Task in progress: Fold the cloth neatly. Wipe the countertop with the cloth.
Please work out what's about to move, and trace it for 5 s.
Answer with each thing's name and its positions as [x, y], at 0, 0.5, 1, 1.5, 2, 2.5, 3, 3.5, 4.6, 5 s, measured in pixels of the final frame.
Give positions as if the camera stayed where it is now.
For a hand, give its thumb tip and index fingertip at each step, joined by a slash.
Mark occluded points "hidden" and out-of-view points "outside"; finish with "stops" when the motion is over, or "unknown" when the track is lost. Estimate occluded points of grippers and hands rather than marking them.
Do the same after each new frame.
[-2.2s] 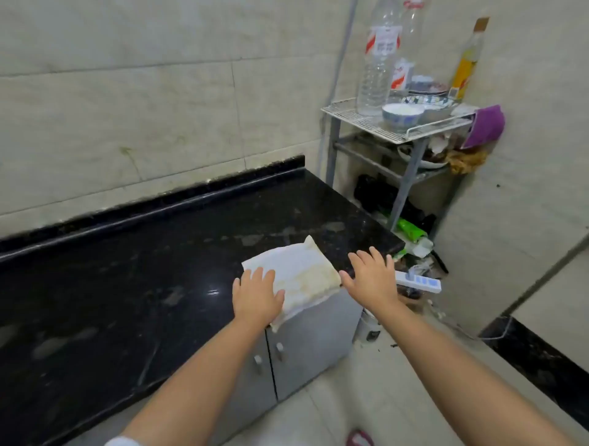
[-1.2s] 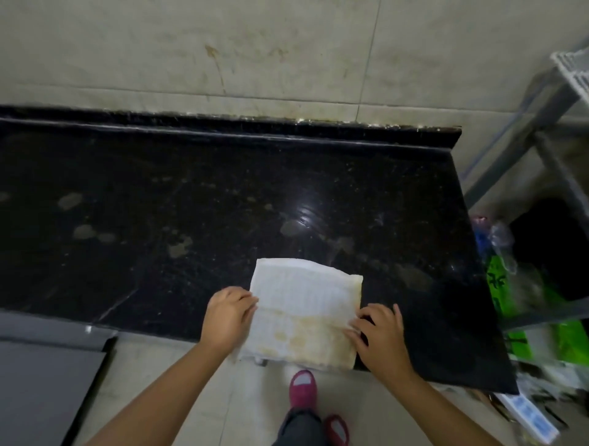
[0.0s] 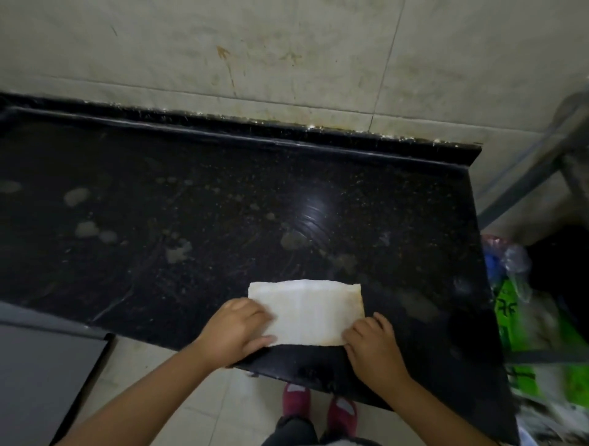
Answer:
stained white cloth: [306, 313] [302, 322] [303, 329] [278, 259] [328, 319] [329, 320] [325, 316] [432, 376] [400, 359] [399, 247]
left hand: [278, 330]/[270, 321] [308, 352]/[298, 364] [272, 334]/[273, 318] [248, 272]/[251, 257] [298, 350]/[310, 350] [298, 299]/[302, 286] [293, 310]/[287, 296] [293, 287]/[285, 292] [297, 291]/[291, 267] [321, 309]/[305, 297]
right hand: [348, 365]/[348, 356] [315, 289]/[305, 270] [306, 301]/[285, 290] [310, 253]/[298, 251] [354, 355]/[353, 353] [343, 323]/[350, 303] [320, 318]/[324, 297] [404, 361]/[411, 337] [376, 356]/[377, 338] [377, 244]/[384, 222]

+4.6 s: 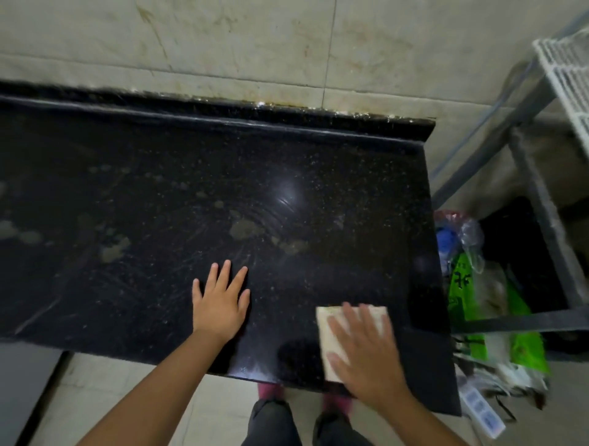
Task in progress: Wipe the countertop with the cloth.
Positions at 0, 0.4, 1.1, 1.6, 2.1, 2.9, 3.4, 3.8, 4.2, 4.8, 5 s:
stained white cloth: [353, 343] [356, 229] [347, 200] [397, 231] [392, 332] [418, 231] [360, 202] [373, 153] [369, 210] [377, 254] [407, 229]
left hand: [246, 284]/[241, 258] [270, 301]/[257, 288] [249, 290]/[231, 267] [244, 288]/[230, 268] [246, 289]/[232, 269] [330, 231]/[320, 213] [321, 241]/[313, 231] [322, 240]/[308, 225] [321, 241]/[301, 232] [324, 235]/[306, 217] [323, 237]/[305, 217]
right hand: [327, 344]/[331, 323] [331, 228]/[339, 204] [321, 200]/[327, 179] [369, 231]/[376, 216] [369, 339]/[363, 319] [393, 226]/[397, 206] [343, 204]/[332, 187] [355, 152]/[361, 138] [358, 216]/[338, 199] [359, 262]/[351, 245] [386, 225]/[380, 205]

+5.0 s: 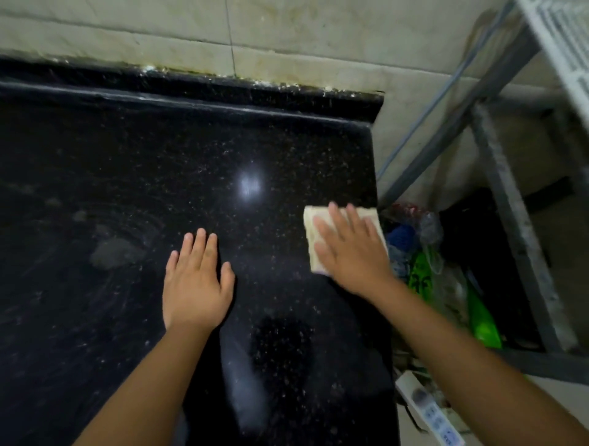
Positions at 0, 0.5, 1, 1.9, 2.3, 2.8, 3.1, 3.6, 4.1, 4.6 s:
stained white cloth: [345, 241] [359, 312] [232, 429] [99, 333] [237, 374] [75, 401] [239, 268] [73, 371] [67, 212] [227, 242]
left hand: [226, 260]/[208, 229] [224, 257]/[208, 226] [17, 412]/[49, 337] outside outside outside outside outside outside outside
right hand: [318, 237]/[313, 208] [327, 305]/[330, 275] [191, 414]/[225, 381] [49, 339]/[93, 310] [199, 359]/[230, 324] [23, 399]/[70, 371] [207, 256]/[234, 229] [24, 390]/[47, 360] [24, 218]/[36, 189] [196, 242]/[206, 214]

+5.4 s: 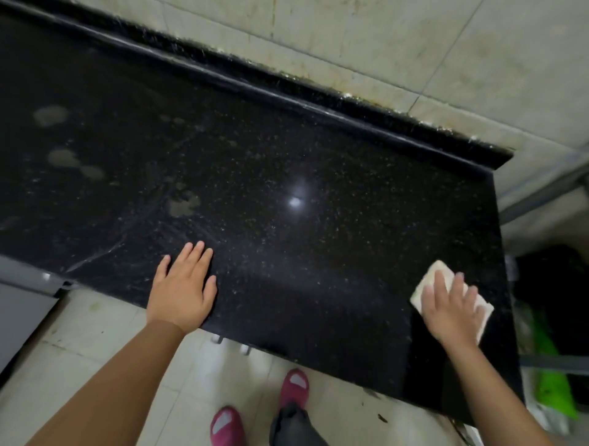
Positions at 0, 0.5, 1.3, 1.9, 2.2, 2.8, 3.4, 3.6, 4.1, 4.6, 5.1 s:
stained white cloth: [451, 303] [351, 317] [310, 170] [365, 148] [299, 148] [337, 165] [415, 196] [349, 200] [421, 298] [173, 261] [237, 278]
left hand: [215, 272]/[207, 247] [220, 246]/[216, 231] [277, 199]/[265, 191] [274, 200]/[264, 192] [275, 200]/[265, 190] [276, 199]/[264, 189] [283, 195]/[270, 179] [285, 192]/[271, 178] [278, 191]/[273, 170] [66, 262]/[68, 242] [33, 212]/[29, 187]
right hand: [432, 285]/[443, 270] [329, 304]/[328, 298] [291, 165]/[286, 151] [350, 137]/[362, 128] [279, 145]/[276, 129] [317, 158]/[320, 142] [395, 184]/[402, 172] [328, 190]/[328, 180] [399, 276]/[403, 265] [136, 258]/[159, 247] [212, 261]/[237, 237]

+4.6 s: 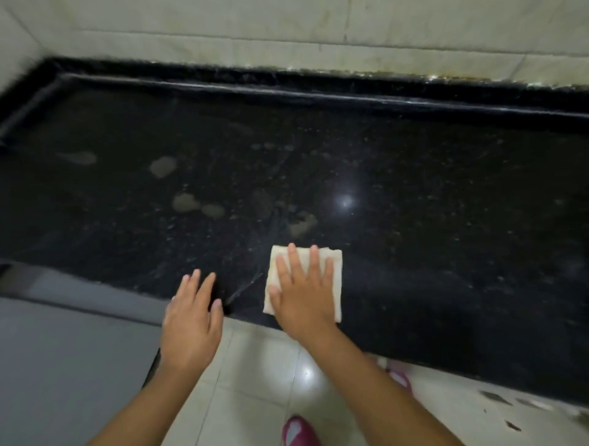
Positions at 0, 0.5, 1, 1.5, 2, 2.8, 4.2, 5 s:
stained white cloth: [304, 283] [381, 292] [312, 317] [287, 226] [378, 229] [358, 223] [418, 294] [307, 208]
left hand: [217, 300]/[210, 281] [176, 257]/[166, 235] [174, 261]/[169, 239] [174, 260]/[171, 244] [173, 261]/[174, 251] [172, 262]/[174, 252] [177, 258]/[172, 228] [225, 219]/[218, 210]
right hand: [274, 286]/[283, 271] [348, 278]/[365, 249] [288, 308]/[289, 289] [258, 219]/[271, 201] [353, 219]/[363, 200] [330, 214]/[340, 197] [379, 284]/[386, 276] [286, 214]/[280, 212]

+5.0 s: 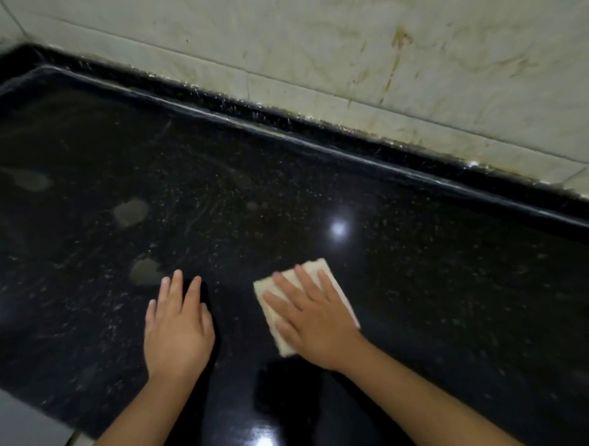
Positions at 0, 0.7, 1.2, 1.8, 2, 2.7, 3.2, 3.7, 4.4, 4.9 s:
stained white cloth: [306, 305] [314, 201] [433, 227] [285, 173] [308, 218] [299, 233] [341, 199] [384, 282] [374, 386] [254, 395]
left hand: [198, 306]/[192, 287] [249, 271]/[235, 249] [246, 267]/[235, 240] [243, 274]/[232, 263] [246, 271]/[233, 255] [246, 271]/[235, 246] [249, 271]/[237, 252] [243, 268]/[235, 241] [246, 270]/[236, 240] [43, 373]/[58, 350]
right hand: [279, 314]/[271, 299] [289, 199]/[291, 179] [409, 214]/[420, 201] [261, 170]/[262, 154] [280, 220]/[273, 199] [269, 236]/[263, 217] [310, 196]/[314, 178] [352, 284]/[350, 274] [332, 372]/[338, 352] [220, 363]/[251, 330]

